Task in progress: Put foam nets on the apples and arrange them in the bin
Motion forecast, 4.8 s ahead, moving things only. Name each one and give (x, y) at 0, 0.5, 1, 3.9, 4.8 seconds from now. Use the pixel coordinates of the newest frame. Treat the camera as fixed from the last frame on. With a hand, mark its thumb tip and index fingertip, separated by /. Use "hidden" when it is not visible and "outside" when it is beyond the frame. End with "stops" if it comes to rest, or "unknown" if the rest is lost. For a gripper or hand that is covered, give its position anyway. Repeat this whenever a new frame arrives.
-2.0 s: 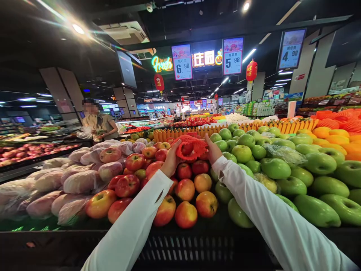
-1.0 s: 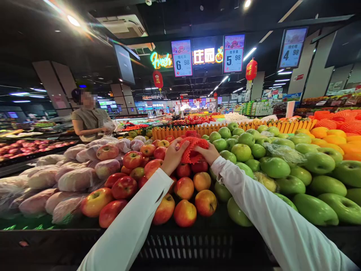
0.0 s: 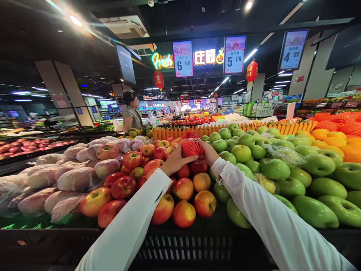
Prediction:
red apple: (192, 149) (162, 135) hidden (183, 138) (183, 138)
red foam net: (192, 148) (162, 134) hidden (183, 136) (183, 136)
left hand: (196, 156)/(192, 140) (172, 138)/(151, 136) unknown
right hand: (196, 139)/(191, 143) (184, 169)/(189, 170) (185, 171)/(187, 169) (190, 151)/(187, 149) (195, 145)/(199, 145)

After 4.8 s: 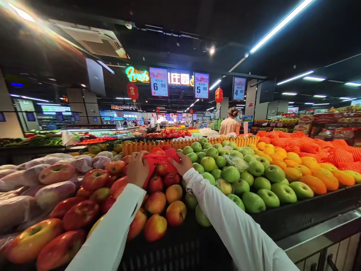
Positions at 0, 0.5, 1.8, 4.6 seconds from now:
bunch of red foam nets: (160, 160) (162, 163) (165, 175) (156, 184)
left hand: (143, 158)/(147, 153) (155, 158)/(158, 160) (163, 167)/(166, 163) (165, 174)/(167, 175)
right hand: (168, 159)/(172, 159) (182, 153)/(183, 151) (170, 162)/(170, 147) (176, 169)/(180, 161)

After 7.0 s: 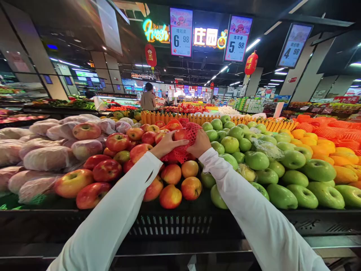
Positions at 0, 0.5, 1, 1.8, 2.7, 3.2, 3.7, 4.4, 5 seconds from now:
red-yellow apple: (180, 137) (174, 129) (182, 136) (185, 135) (188, 134) (183, 137) (186, 132) (187, 134) (183, 134)
red foam net: (192, 135) (175, 140) (177, 138) (181, 133) (184, 140) (183, 138) (186, 136) (187, 137) (187, 132)
left hand: (190, 142)/(188, 135) (165, 121)/(175, 122) unknown
right hand: (184, 145)/(186, 130) (187, 131)/(181, 127) (179, 148)/(183, 125) (184, 145)/(187, 123) (181, 136)/(194, 125) (181, 134)/(185, 129) (175, 145)/(189, 126) (181, 145)/(192, 125) (185, 144)/(189, 119)

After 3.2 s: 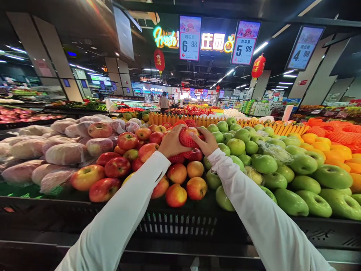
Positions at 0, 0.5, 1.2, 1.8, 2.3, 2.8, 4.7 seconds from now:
red-yellow apple: (190, 137) (192, 133) (193, 135) (189, 134) (188, 135) (147, 119) (157, 116)
red foam net: (189, 139) (192, 137) (193, 137) (193, 132) (195, 133) (147, 115) (156, 113)
left hand: (193, 148)/(188, 130) (190, 144)/(188, 126) (183, 130)/(182, 134) (196, 143)/(188, 128) (194, 143)/(186, 126) (159, 123)/(134, 116) (174, 119)/(171, 120)
right hand: (188, 134)/(191, 130) (181, 145)/(195, 127) (187, 145)/(198, 126) (191, 144)/(196, 120) (189, 146)/(191, 137) unknown

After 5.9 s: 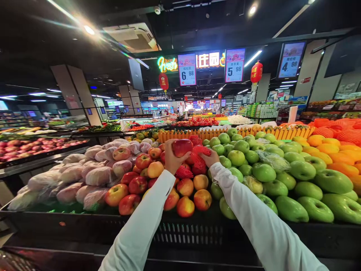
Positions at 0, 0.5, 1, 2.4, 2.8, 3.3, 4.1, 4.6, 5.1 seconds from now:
dark red apple: (182, 148) (187, 149) (193, 158) (186, 152) (184, 152) (190, 153) (193, 154) (197, 152) (195, 156)
red foam net: (200, 151) (201, 150) hidden (203, 151) (195, 150) (191, 151) (194, 152) (199, 150) (197, 155)
left hand: (189, 151)/(177, 141) (192, 155)/(184, 142) (198, 166)/(194, 150) (194, 156)/(184, 144) (187, 147)/(184, 146) (192, 155)/(187, 148) (194, 154)/(192, 147) (193, 153)/(189, 152) (197, 162)/(192, 145)
right hand: (198, 153)/(200, 153) (207, 143)/(203, 145) unknown

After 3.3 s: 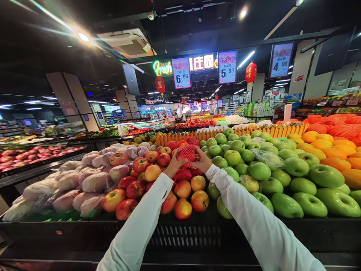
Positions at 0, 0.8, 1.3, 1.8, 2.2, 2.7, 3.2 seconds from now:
dark red apple: (186, 155) (190, 155) (193, 154) (191, 157) (191, 157) (176, 148) (157, 133)
red foam net: (187, 153) (190, 154) (195, 151) (193, 157) (194, 156) (178, 145) (158, 131)
left hand: (188, 157)/(183, 149) (190, 156)/(188, 149) (189, 155)/(185, 153) (193, 163)/(188, 147) (195, 167)/(191, 150) (184, 152)/(171, 143) (166, 133)/(150, 130)
right hand: (187, 163)/(188, 148) (185, 165)/(192, 146) (193, 150)/(201, 148) (195, 149)/(197, 150) (197, 148)/(199, 151) (194, 152)/(197, 151) (188, 160)/(187, 157)

